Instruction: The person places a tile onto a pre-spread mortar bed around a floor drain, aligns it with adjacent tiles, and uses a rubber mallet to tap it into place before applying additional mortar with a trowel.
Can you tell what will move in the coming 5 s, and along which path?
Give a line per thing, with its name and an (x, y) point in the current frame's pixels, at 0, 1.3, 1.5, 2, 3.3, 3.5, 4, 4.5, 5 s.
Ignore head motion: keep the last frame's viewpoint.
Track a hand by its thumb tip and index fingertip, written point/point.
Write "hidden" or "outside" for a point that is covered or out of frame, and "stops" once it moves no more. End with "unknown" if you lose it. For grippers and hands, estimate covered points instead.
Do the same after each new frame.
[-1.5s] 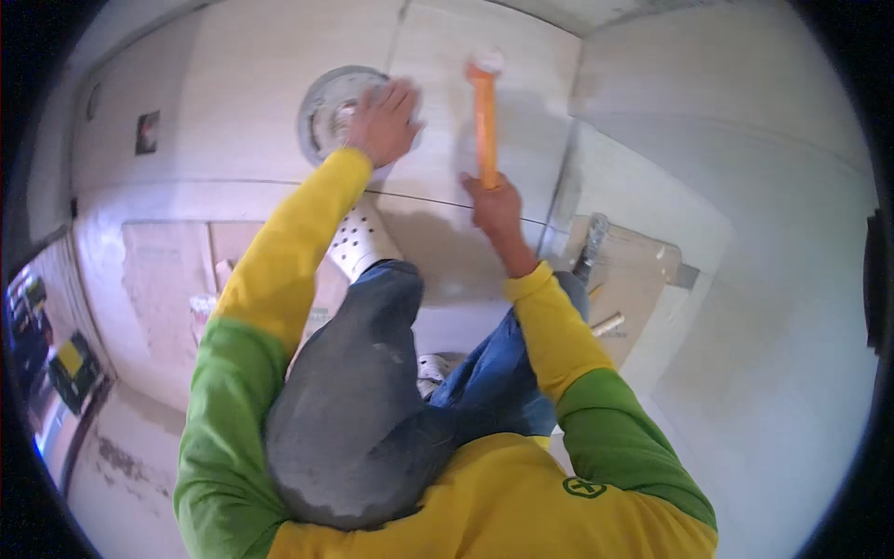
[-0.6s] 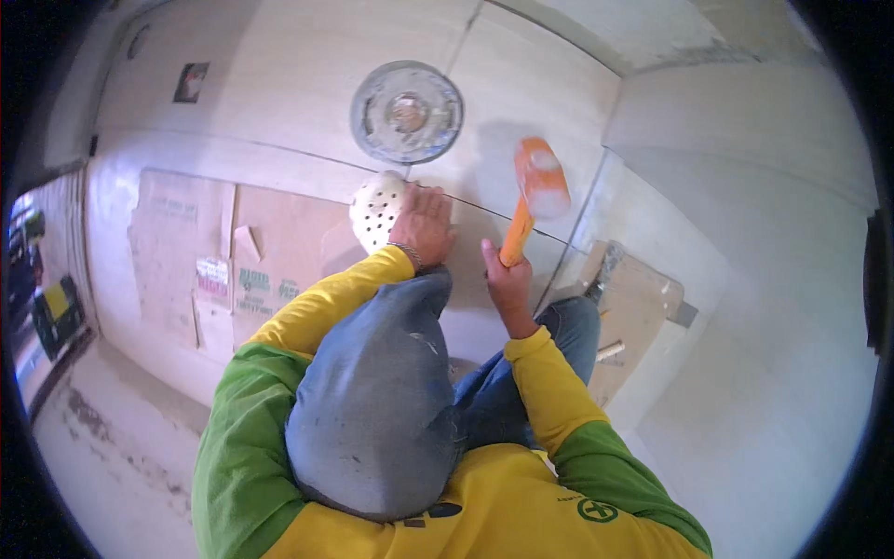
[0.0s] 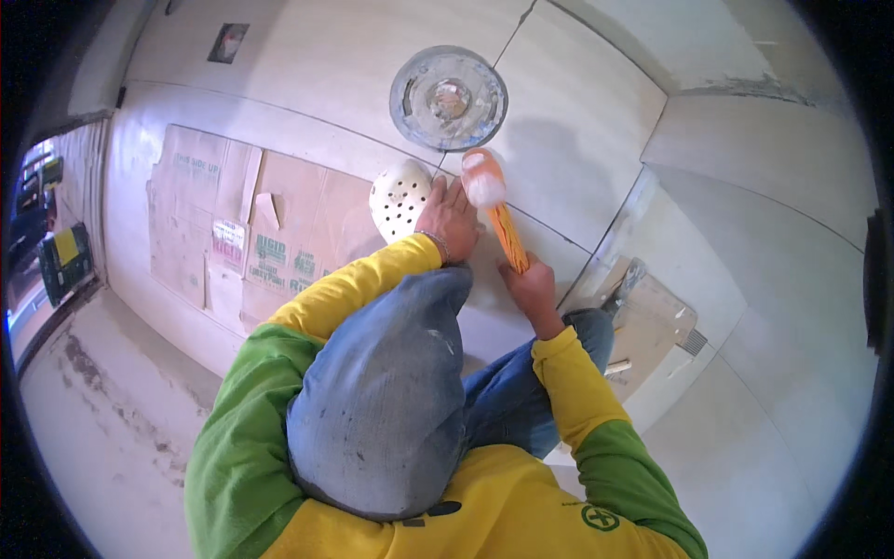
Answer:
orange-handled rubber mallet: (494, 207) (545, 152) (568, 159) (581, 143) (577, 60) (598, 56) (620, 88) (659, 119) (643, 112)
left hand: (480, 227)/(471, 188) (478, 226)/(470, 180) (479, 223)/(471, 179) (464, 204)/(449, 165) (525, 70)/(531, 42) (521, 71)/(527, 44) (529, 76)/(542, 52) (533, 76)/(543, 52) (591, 90)/(603, 67)
right hand: (501, 258)/(514, 262) (523, 209)/(530, 222) (531, 214)/(536, 227) (546, 198)/(551, 214) (557, 107)/(562, 119) (554, 103)/(555, 112) (576, 124)/(575, 138) (608, 136)/(604, 149) (602, 141)/(602, 155)

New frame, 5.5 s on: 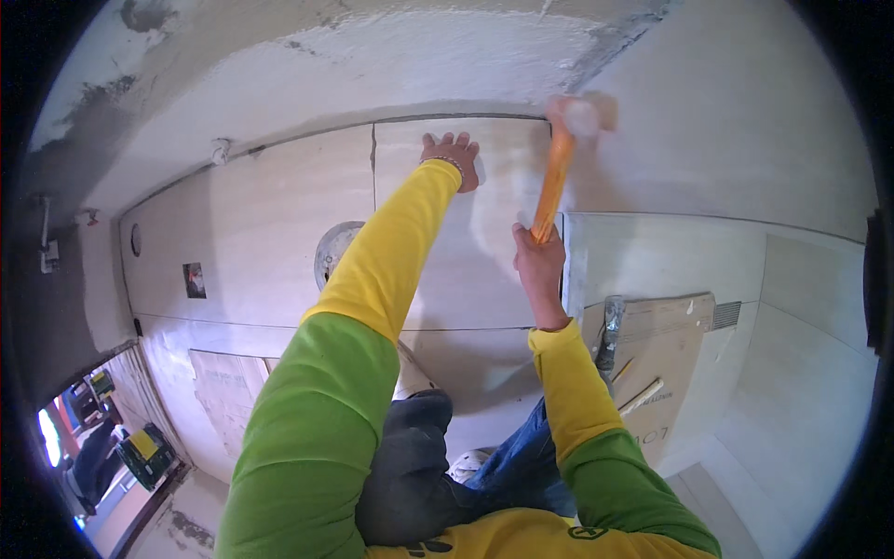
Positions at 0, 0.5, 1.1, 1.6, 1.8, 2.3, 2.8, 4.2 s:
orange-handled rubber mallet: (560, 157) (533, 159) (547, 256) (565, 234) (579, 234) (461, 189) (482, 178) (504, 249)
left hand: (473, 174)/(476, 140) (471, 174)/(476, 140) (476, 173)/(479, 138) (480, 189)/(476, 155) (461, 230)/(445, 195) (428, 230)/(405, 201) (423, 229)/(403, 197) (418, 412)/(417, 376)
right hand: (521, 224)/(526, 233) (511, 222)/(517, 233) (509, 311)/(518, 321) (522, 305)/(532, 312) (510, 276)/(520, 283) (471, 256)/(485, 262) (481, 254)/(498, 262) (526, 280)/(525, 259)

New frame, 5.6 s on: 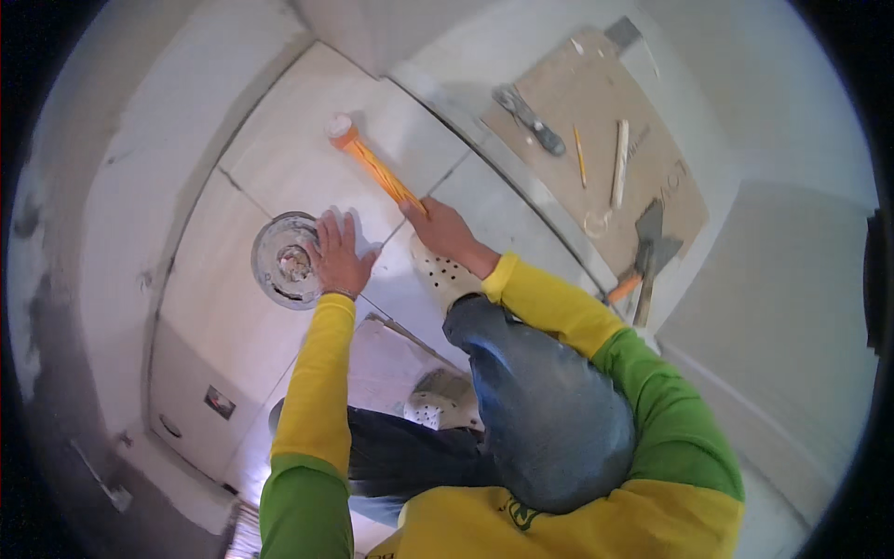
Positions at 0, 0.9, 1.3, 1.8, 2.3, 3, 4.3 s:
orange-handled rubber mallet: (369, 161) (387, 150) (396, 142) (447, 179) (457, 187) (408, 125) (395, 199)
right hand: (401, 197)/(413, 200) (434, 192)/(447, 212) (443, 186)/(449, 203) (480, 226)/(488, 242) (483, 233)/(488, 243) (445, 175)/(457, 194) (448, 216)/(472, 216)

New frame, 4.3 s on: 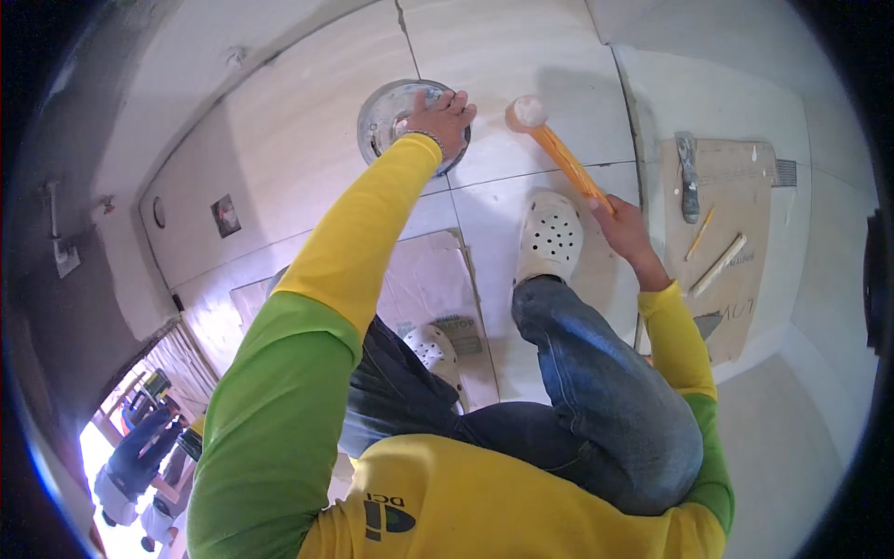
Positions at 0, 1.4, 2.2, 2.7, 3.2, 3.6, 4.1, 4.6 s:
orange-handled rubber mallet: (552, 147) (596, 115) (555, 128) (558, 45) (490, 11) (446, 2) (453, 6) outside
left hand: (462, 137)/(473, 105) (496, 225)/(495, 191) (456, 182)/(449, 129) (473, 104)/(448, 65) unknown
right hand: (590, 198)/(602, 213) (614, 163)/(599, 196) (590, 184)/(596, 210) (572, 132)/(569, 160) (513, 72)/(526, 97) (474, 51)/(494, 69) (482, 48)/(500, 76) (548, 43)/(553, 77)

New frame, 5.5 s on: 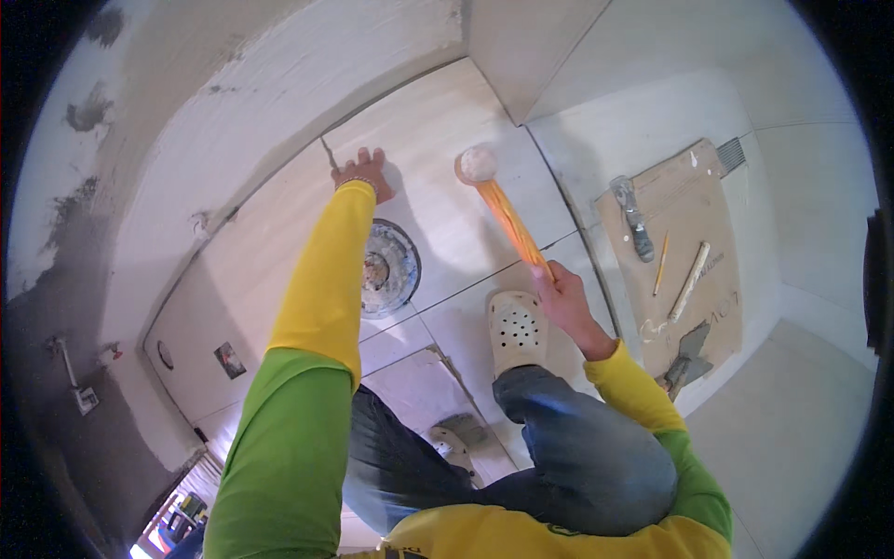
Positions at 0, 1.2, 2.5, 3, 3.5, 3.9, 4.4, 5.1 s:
orange-handled rubber mallet: (496, 203) (506, 244) (600, 237) (578, 245) (590, 247) (564, 252) (571, 213) (583, 210)
left hand: (388, 191)/(377, 146) (374, 178)/(380, 145) (485, 257)/(493, 231) (493, 277)/(507, 255) unknown
right hand: (531, 267)/(540, 279) (542, 287)/(551, 289) (600, 297)/(591, 321) (588, 297)/(584, 309) (588, 305)/(582, 323) (585, 304)/(581, 328) (579, 285)/(576, 302) (601, 268)/(583, 281)

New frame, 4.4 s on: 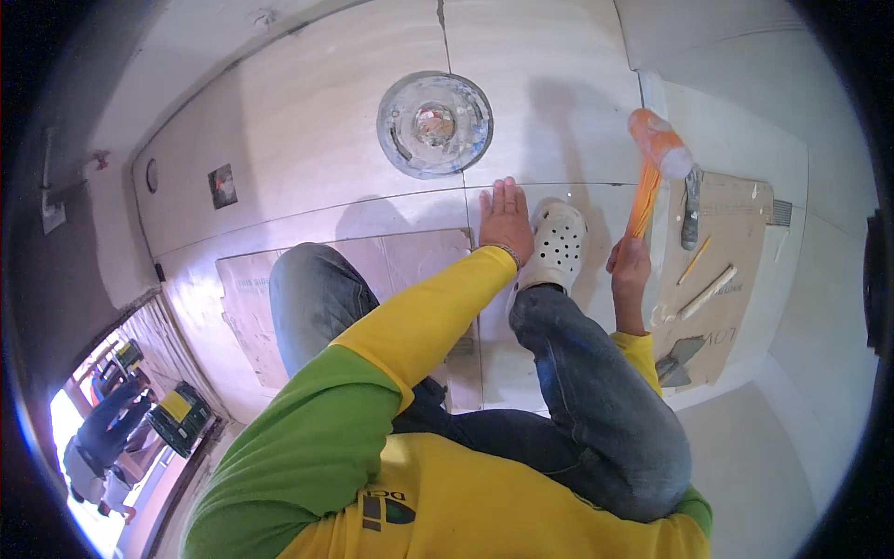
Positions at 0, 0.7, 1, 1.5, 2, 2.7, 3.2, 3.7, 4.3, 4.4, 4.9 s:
orange-handled rubber mallet: (651, 168) (661, 172) (666, 173) (645, 173) (657, 153) (598, 69) outside (491, 12) outside (534, 2) (591, 11)
left hand: (525, 219)/(518, 185) (523, 221)/(518, 186) (526, 221)/(521, 185) (527, 220)/(517, 186) (514, 221)/(513, 185) (489, 85)/(475, 54) (486, 86)/(469, 55) (495, 88)/(476, 55) (492, 92)/(471, 56) (500, 90)/(479, 55) (492, 90)/(477, 56)
right hand: (633, 235)/(619, 251) (656, 230)/(632, 236) (642, 225)/(629, 245) (638, 221)/(625, 252) (640, 204)/(626, 229) (606, 133)/(602, 158) (525, 55)/(530, 84) (517, 49)/(527, 70) (527, 56)/(526, 82) (542, 61)/(541, 86) (596, 63)/(585, 93)

